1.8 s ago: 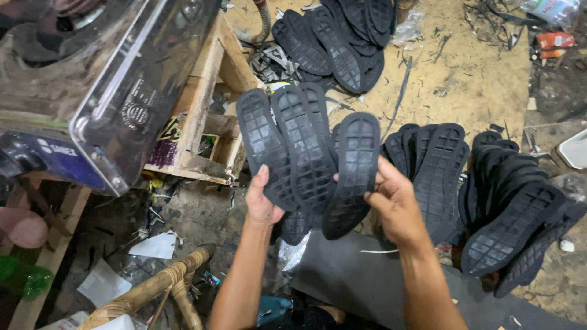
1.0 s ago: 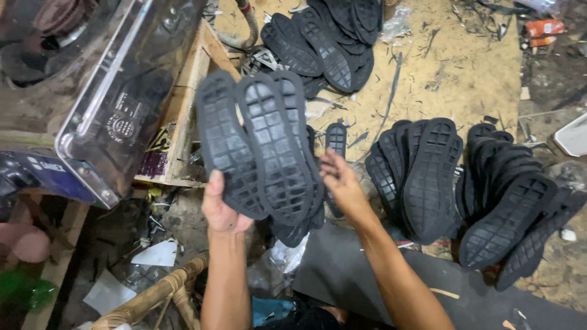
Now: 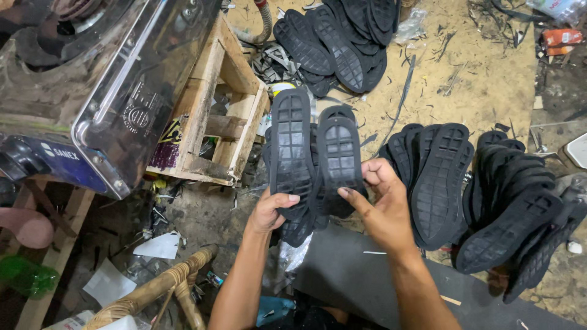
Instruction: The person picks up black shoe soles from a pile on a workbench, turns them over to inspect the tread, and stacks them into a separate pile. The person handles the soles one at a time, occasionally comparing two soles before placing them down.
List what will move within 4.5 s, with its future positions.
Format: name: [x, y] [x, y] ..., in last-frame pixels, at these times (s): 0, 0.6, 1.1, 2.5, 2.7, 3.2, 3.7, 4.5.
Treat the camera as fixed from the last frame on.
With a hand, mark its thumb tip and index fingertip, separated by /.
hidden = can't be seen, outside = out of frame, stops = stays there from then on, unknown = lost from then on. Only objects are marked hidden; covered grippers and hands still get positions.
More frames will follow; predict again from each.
black shoe sole: [340, 165] [297, 183] hidden hidden hidden hidden hidden hidden
black shoe sole: [338, 114] [335, 144] [334, 167] hidden hidden hidden hidden hidden
black shoe sole: [292, 151] [247, 155] [286, 150] [293, 192] [295, 182] [296, 194] [295, 178] [295, 178]
left hand: [290, 200]/[303, 174] [252, 201]/[260, 168] [289, 193]/[297, 162] [291, 179]/[256, 124] [292, 167]/[268, 123] [276, 153]/[268, 124] [308, 157]/[301, 132] [314, 162]/[311, 138]
right hand: [344, 190]/[358, 171] [332, 171]/[321, 158] [334, 187]/[334, 169] [319, 173]/[317, 162] [319, 183]/[309, 170] [308, 195]/[316, 167] [350, 143]/[349, 130] [363, 29]/outside

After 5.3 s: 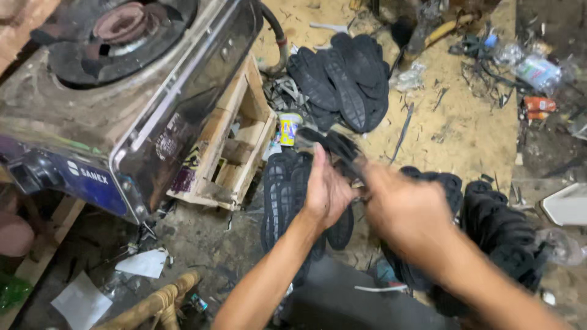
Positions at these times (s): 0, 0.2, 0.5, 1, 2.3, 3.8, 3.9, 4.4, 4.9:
black shoe sole: [339, 151] [347, 201] [362, 222] [345, 218] [359, 212] hidden hidden hidden hidden
black shoe sole: hidden hidden hidden hidden [312, 209] [366, 208] [362, 195] stops
black shoe sole: hidden hidden hidden hidden [327, 178] [324, 203] [331, 208] [343, 196] [343, 196]
black shoe sole: hidden [316, 188] [324, 183] [302, 182] [278, 165] [279, 177] [285, 178] [321, 189] hidden
black shoe sole: hidden hidden [302, 198] [286, 206] [265, 198] [277, 212] [280, 212] [295, 203] [316, 215]
left hand: [316, 152]/[349, 144] [298, 173]/[357, 173] [309, 215]/[344, 207] [308, 221]/[332, 216] [280, 223]/[296, 219] [282, 221]/[304, 204] [288, 224]/[306, 205] [313, 237]/[331, 215] [337, 250]/[341, 225]
right hand: [374, 199]/[366, 161] [359, 234]/[363, 201] [367, 228]/[374, 199] [350, 229]/[363, 199] [367, 219]/[378, 192] [359, 224]/[376, 191] [345, 222]/[352, 197] [361, 212]/[373, 191] [321, 239]/[333, 207]

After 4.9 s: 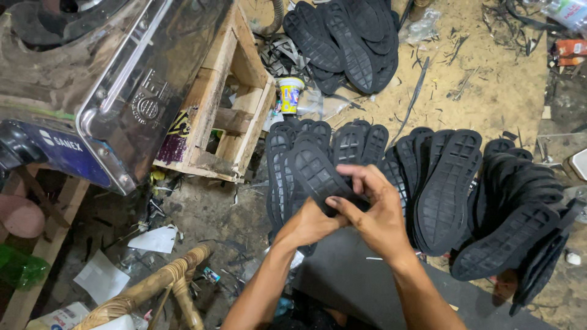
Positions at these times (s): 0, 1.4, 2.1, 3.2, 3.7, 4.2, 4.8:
black shoe sole: [323, 182] [332, 178] [304, 186] [304, 186] hidden hidden hidden
black shoe sole: hidden hidden [367, 12] [393, 15] [337, 146] [350, 173] [348, 183]
black shoe sole: hidden hidden hidden hidden [307, 180] [315, 196] [312, 201]
left hand: [346, 216]/[350, 189] [348, 206]/[347, 169] [313, 161]/[299, 133] [315, 156]/[299, 128] [282, 144]/[347, 135] [325, 187]/[351, 177] [325, 185]/[352, 180]
right hand: [329, 203]/[340, 169] [357, 194]/[360, 175] [366, 81]/[387, 64] outside [337, 203]/[374, 154] [355, 199]/[377, 165] [349, 207]/[369, 175]

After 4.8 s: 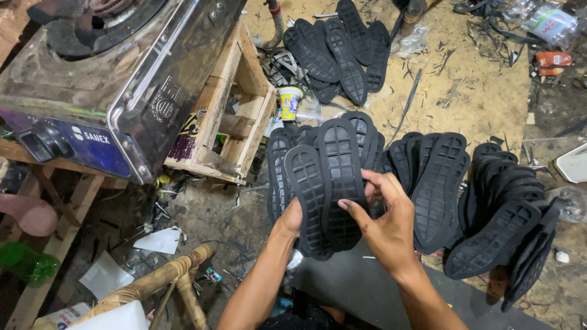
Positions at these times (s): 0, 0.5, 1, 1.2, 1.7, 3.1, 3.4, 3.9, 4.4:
black shoe sole: [341, 182] [370, 173] [359, 165] hidden hidden hidden hidden hidden hidden
black shoe sole: [309, 200] [289, 190] [328, 194] [362, 184] [368, 161] hidden hidden hidden hidden
black shoe sole: hidden [285, 135] [302, 154] [307, 174] [332, 182] [342, 172] [372, 176] [345, 172] [361, 178]
black shoe sole: [364, 142] [310, 139] [325, 126] [313, 135] [324, 119] hidden [321, 169] [318, 178] [315, 187]
left hand: [321, 184]/[346, 181] [294, 172]/[318, 170] [313, 174]/[319, 162] [302, 167]/[310, 155] [316, 172]/[327, 161] [317, 174]/[322, 146] [309, 168]/[308, 139] [326, 176]/[323, 143] [288, 155]/[295, 128]
right hand: [342, 203]/[360, 173] [376, 182]/[388, 155] [326, 211]/[330, 190] [361, 191]/[366, 172] [329, 195]/[344, 182] [345, 192]/[352, 165] [370, 194]/[377, 162] [352, 187]/[356, 164] [371, 182]/[381, 154]

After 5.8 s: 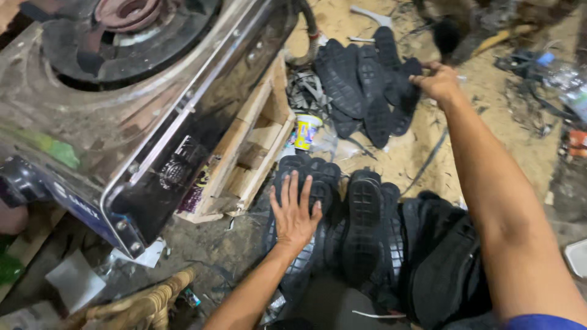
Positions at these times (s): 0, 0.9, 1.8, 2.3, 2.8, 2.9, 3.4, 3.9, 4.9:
black shoe sole: [405, 92] hidden [363, 256] [365, 238] [369, 230] [369, 230] [369, 230] hidden hidden
black shoe sole: hidden [417, 112] [417, 112] [417, 112] [417, 112] [417, 112] [409, 91] [448, 71] [378, 96]
black shoe sole: hidden hidden [374, 96] [374, 96] [374, 96] [374, 96] [374, 96] [374, 96] [362, 81]
left hand: [318, 203]/[308, 175] [349, 196]/[354, 182] [366, 263]/[366, 221] [348, 240]/[350, 205] [337, 226]/[336, 198] [338, 226]/[338, 198] stops
right hand: [405, 76]/[418, 66] [417, 231]/[411, 225] [372, 266]/[373, 238] [375, 260]/[378, 237] [392, 188]/[398, 170] [401, 153]/[402, 141] [388, 117]/[397, 117] [475, 15]/[500, 1] [369, 96]/[382, 89]

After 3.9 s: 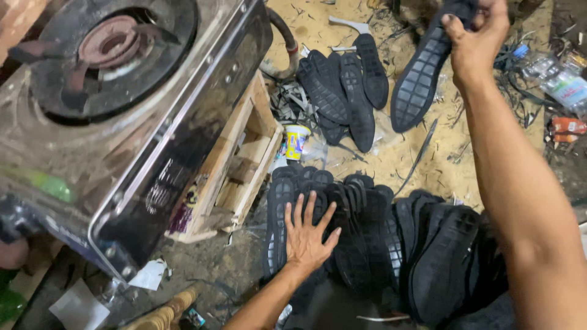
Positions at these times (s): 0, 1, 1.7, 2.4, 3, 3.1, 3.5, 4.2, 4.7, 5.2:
black shoe sole: [424, 72] [362, 100] [395, 162] [325, 270] [334, 275] [347, 274] [374, 257] hidden hidden hidden
black shoe sole: [371, 71] hidden hidden [322, 184] [325, 189] [321, 206] [329, 244] [375, 249] [372, 236] [372, 236]
black shoe sole: [357, 101] [346, 87] [362, 154] [300, 229] [304, 227] [300, 225] [304, 230] [309, 259] [328, 262] [310, 247]
black shoe sole: hidden hidden hidden hidden hidden hidden hidden hidden [295, 214] [272, 221]
left hand: [339, 230]/[335, 202] [338, 232]/[334, 204] [335, 224]/[331, 198] [297, 236]/[348, 243] [313, 240]/[335, 239] [309, 236]/[327, 230] [316, 249]/[339, 243] [287, 233]/[325, 231] [302, 235]/[312, 219] [276, 241]/[284, 227]
right hand: [443, 17]/[464, 2] [353, 101]/[366, 93] [388, 159]/[399, 136] [341, 270]/[359, 239] [341, 271]/[360, 253] [352, 268]/[370, 250] [368, 255]/[383, 226] [385, 256]/[392, 231] [344, 269]/[348, 245] [323, 266]/[328, 238]

